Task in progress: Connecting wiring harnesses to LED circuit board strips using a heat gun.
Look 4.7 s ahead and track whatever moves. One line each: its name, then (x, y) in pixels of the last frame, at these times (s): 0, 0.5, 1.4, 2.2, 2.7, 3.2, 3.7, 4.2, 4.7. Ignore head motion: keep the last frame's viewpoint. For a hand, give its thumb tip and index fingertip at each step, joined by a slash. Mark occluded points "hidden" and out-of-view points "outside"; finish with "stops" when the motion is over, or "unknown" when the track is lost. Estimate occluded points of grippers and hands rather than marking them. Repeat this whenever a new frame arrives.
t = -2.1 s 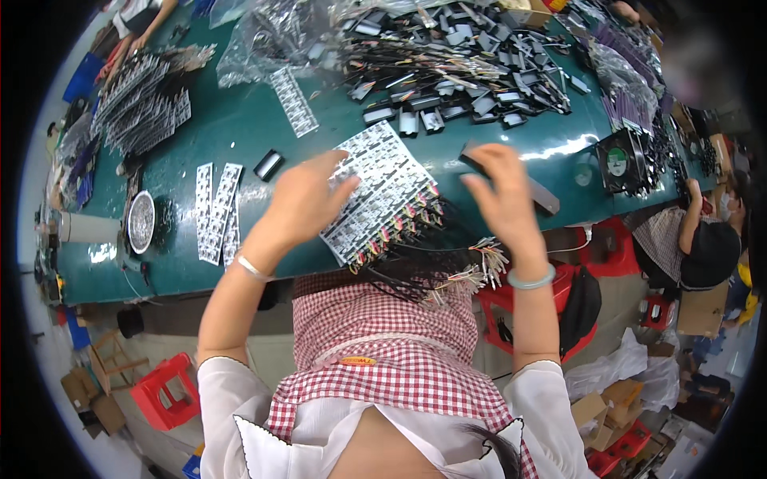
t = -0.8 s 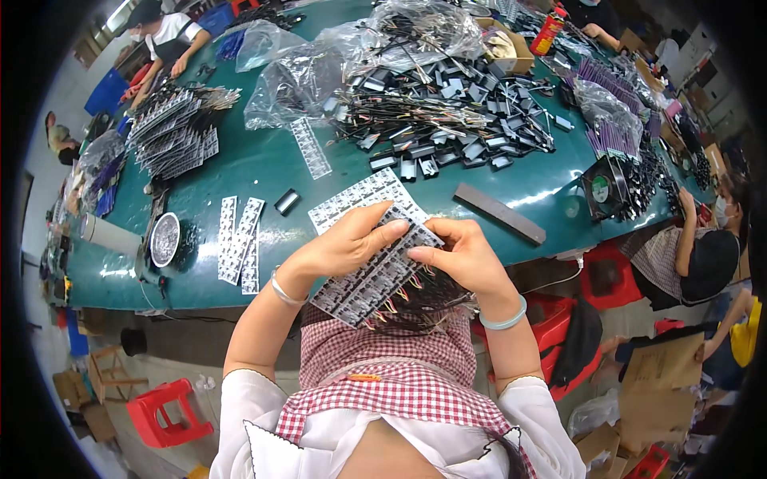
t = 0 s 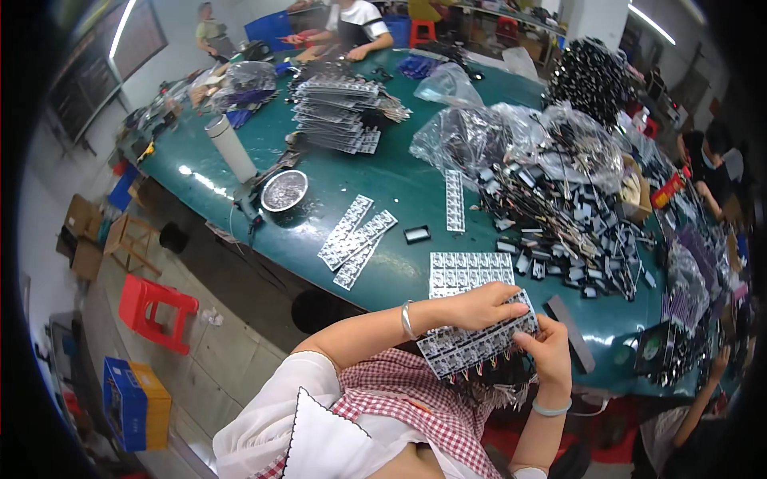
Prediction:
circuit board with wires: (479, 341) (483, 335) (490, 350) (506, 342) (508, 348) (512, 347) (513, 345) (519, 350) (535, 332)
bare circuit board strip: hidden hidden hidden hidden hidden hidden hidden (507, 326) (440, 250)
left hand: (526, 309)/(515, 308) (527, 308)/(514, 300) (537, 318)/(529, 316) (530, 331)/(518, 322) (532, 334)/(533, 340) (536, 325)/(539, 330) (536, 324)/(541, 332) (531, 304)/(538, 323) (448, 248)/(434, 240)
right hand: (515, 332)/(515, 329) (515, 322)/(520, 323) (526, 335)/(530, 329) (529, 350)/(530, 331) (531, 354)/(532, 338) (537, 349)/(537, 330) (539, 347)/(539, 328) (540, 340)/(540, 328) (586, 326)/(568, 331)

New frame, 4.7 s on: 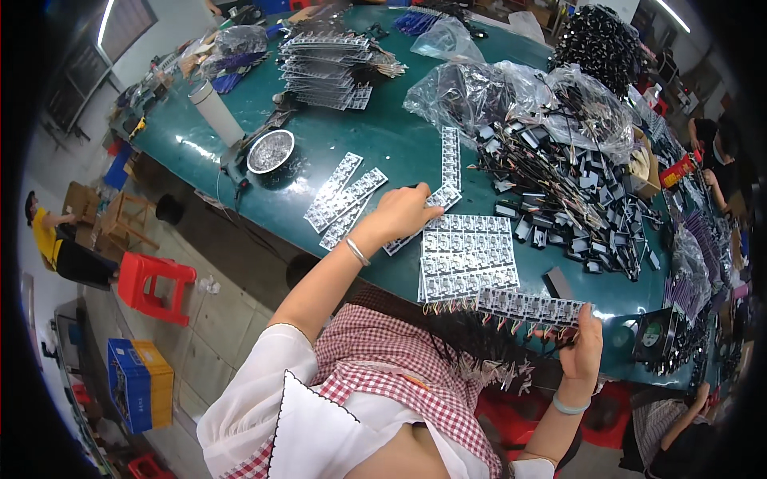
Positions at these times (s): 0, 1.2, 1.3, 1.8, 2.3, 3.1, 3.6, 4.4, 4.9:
circuit board with wires: (531, 307) (331, 28) (326, 42) stops
circuit board with wires: (467, 278) (467, 278) (467, 278) (469, 277) (483, 280) (475, 304) (471, 310) (498, 309) (502, 309)
left hand: (439, 210)/(424, 201) (310, 22)/(317, 22) (307, 35)/(309, 37) (348, 63)/(344, 58) (527, 276)/(519, 265) (531, 290)/(520, 287) (516, 300)/(510, 278) (534, 293)/(528, 301) (529, 300)/(516, 290)
right hand: (585, 304)/(565, 308) (567, 286)/(572, 268) (530, 283)/(542, 267) (496, 287)/(516, 275) (507, 297)/(510, 297) (511, 313)/(509, 306) (504, 305)/(505, 303) (535, 304)/(534, 295) (530, 305)/(530, 297)

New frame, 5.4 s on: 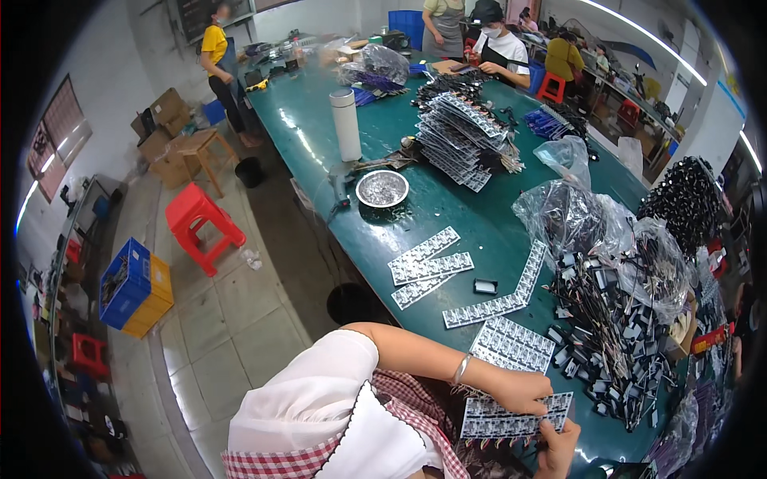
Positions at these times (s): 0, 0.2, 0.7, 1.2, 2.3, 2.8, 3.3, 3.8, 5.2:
circuit board with wires: (515, 418) (522, 424) (510, 419) (513, 413) (529, 389) (524, 133) (467, 111) (479, 120) (479, 120)
bare circuit board strip: hidden hidden hidden (542, 354) (511, 286) stops
circuit board with wires: (511, 351) (511, 351) (511, 351) (511, 351) (511, 351) (511, 351) (505, 371) (508, 374) (498, 408)
left hand: (544, 416)/(538, 409) (554, 412)/(543, 419) (537, 415)/(530, 404) (550, 369)/(527, 364) (555, 388)/(550, 387) (528, 109)/(535, 119) (458, 94)/(450, 102) (526, 352)/(540, 317) (541, 425)/(545, 405)
right hand: (542, 421)/(544, 421) (557, 424)/(558, 413) (538, 423)/(540, 419) (541, 411)/(539, 409) (538, 433)/(532, 425) (577, 416)/(583, 401) (510, 418)/(534, 404) (508, 406)/(530, 401) (513, 439)/(524, 422)

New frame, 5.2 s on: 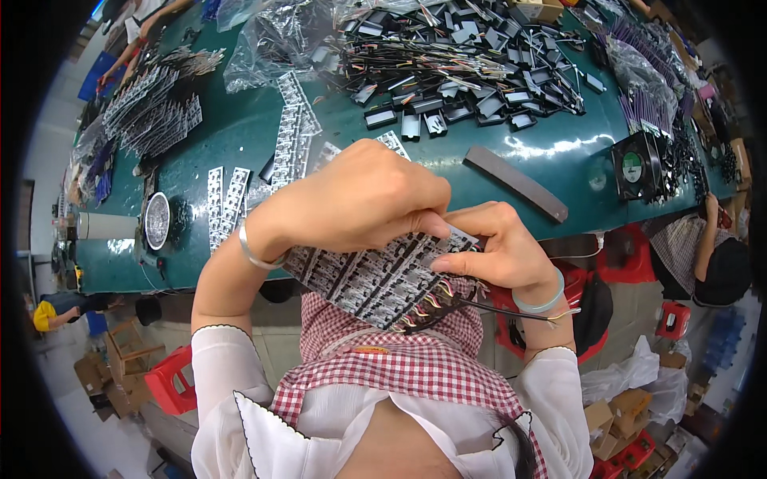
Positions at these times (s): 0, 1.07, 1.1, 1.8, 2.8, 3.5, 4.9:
circuit board with wires: (378, 269) (398, 268) (394, 261) (400, 259) (585, 260) (289, 125) (140, 91)
left hand: (440, 239)/(418, 215) (444, 199)/(434, 195) (444, 192)/(434, 191) (448, 206)/(436, 197) (435, 153)/(431, 138) (338, 127)/(337, 142) (313, 129)/(302, 122)
right hand: (438, 274)/(431, 243) (439, 226)/(430, 214) (437, 222)/(428, 211) (437, 229)/(429, 214) (587, 215)/(574, 203) (443, 175)/(422, 111) (419, 224)/(432, 193)

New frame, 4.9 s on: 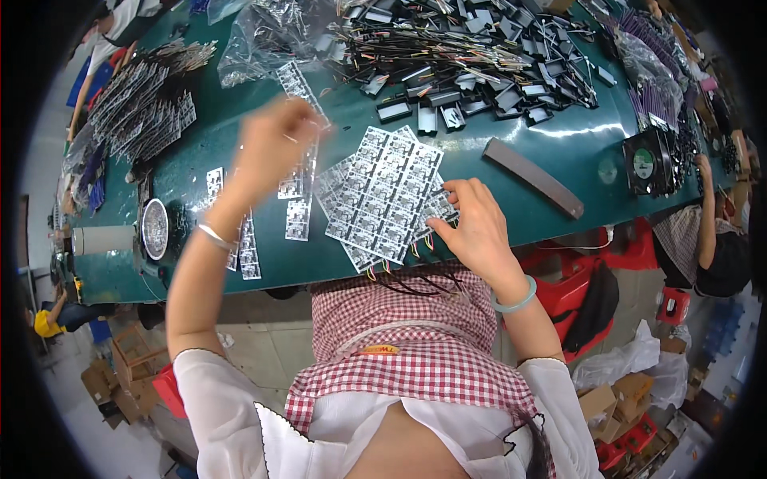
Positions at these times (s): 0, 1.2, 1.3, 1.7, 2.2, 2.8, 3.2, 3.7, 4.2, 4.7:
bare three-row circuit board panel: (383, 195) (311, 130) stops
circuit board with wires: (401, 222) (423, 190) (445, 186) (445, 269) (414, 252) (379, 234) (391, 224) (411, 260) (454, 266) (528, 219)
bare three-row circuit board panel: hidden hidden hidden hidden hidden hidden hidden hidden (409, 269) (390, 216)
left hand: (322, 126)/(310, 118) (315, 99)/(300, 64) (402, 136)/(411, 78) (487, 273)/(464, 252) (477, 349)/(451, 317) (467, 215)/(436, 201) (472, 204)/(449, 184) (478, 238)/(457, 217) (460, 208)/(447, 208) (504, 173)/(506, 185)
right hand: (436, 222)/(449, 190) (470, 230)/(482, 202) (493, 238)/(502, 209) (488, 285)/(498, 258) (485, 349)/(484, 322) (455, 240)/(459, 224) (460, 224)/(466, 216) (483, 264)/(474, 251) (489, 251)/(481, 242) (578, 199)/(572, 185)

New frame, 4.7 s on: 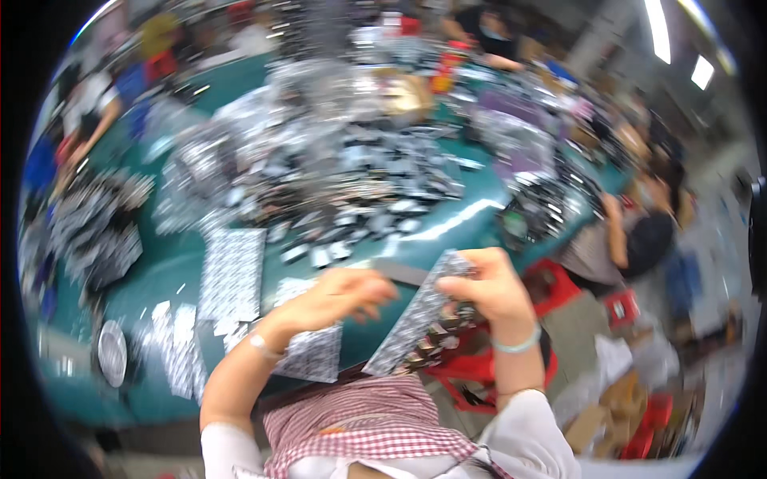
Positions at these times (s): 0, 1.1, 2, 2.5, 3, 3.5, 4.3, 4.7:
bare three-row circuit board panel: (232, 274) (232, 274) (232, 274) (232, 274) (232, 276) (263, 292) (324, 325) (326, 331)
circuit board with wires: (417, 314) (82, 200) (86, 212) (86, 212) (86, 212) (86, 212) hidden hidden
bare three-row circuit board panel: (307, 335) (301, 334) (328, 332) (321, 337) (332, 352) stops
left hand: (382, 286)/(390, 294) (96, 197)/(101, 216) (321, 356)/(322, 324) (316, 343)/(314, 323) (244, 315)/(252, 320) (248, 347)/(248, 355) (309, 366)/(287, 350) (305, 368)/(284, 354)
right hand: (439, 287)/(434, 279) (331, 348)/(321, 318) (360, 357)/(352, 338) (355, 346)/(349, 332) (243, 249)/(247, 239) (286, 271)/(296, 255) (361, 313)/(368, 295) (368, 305)/(376, 287)

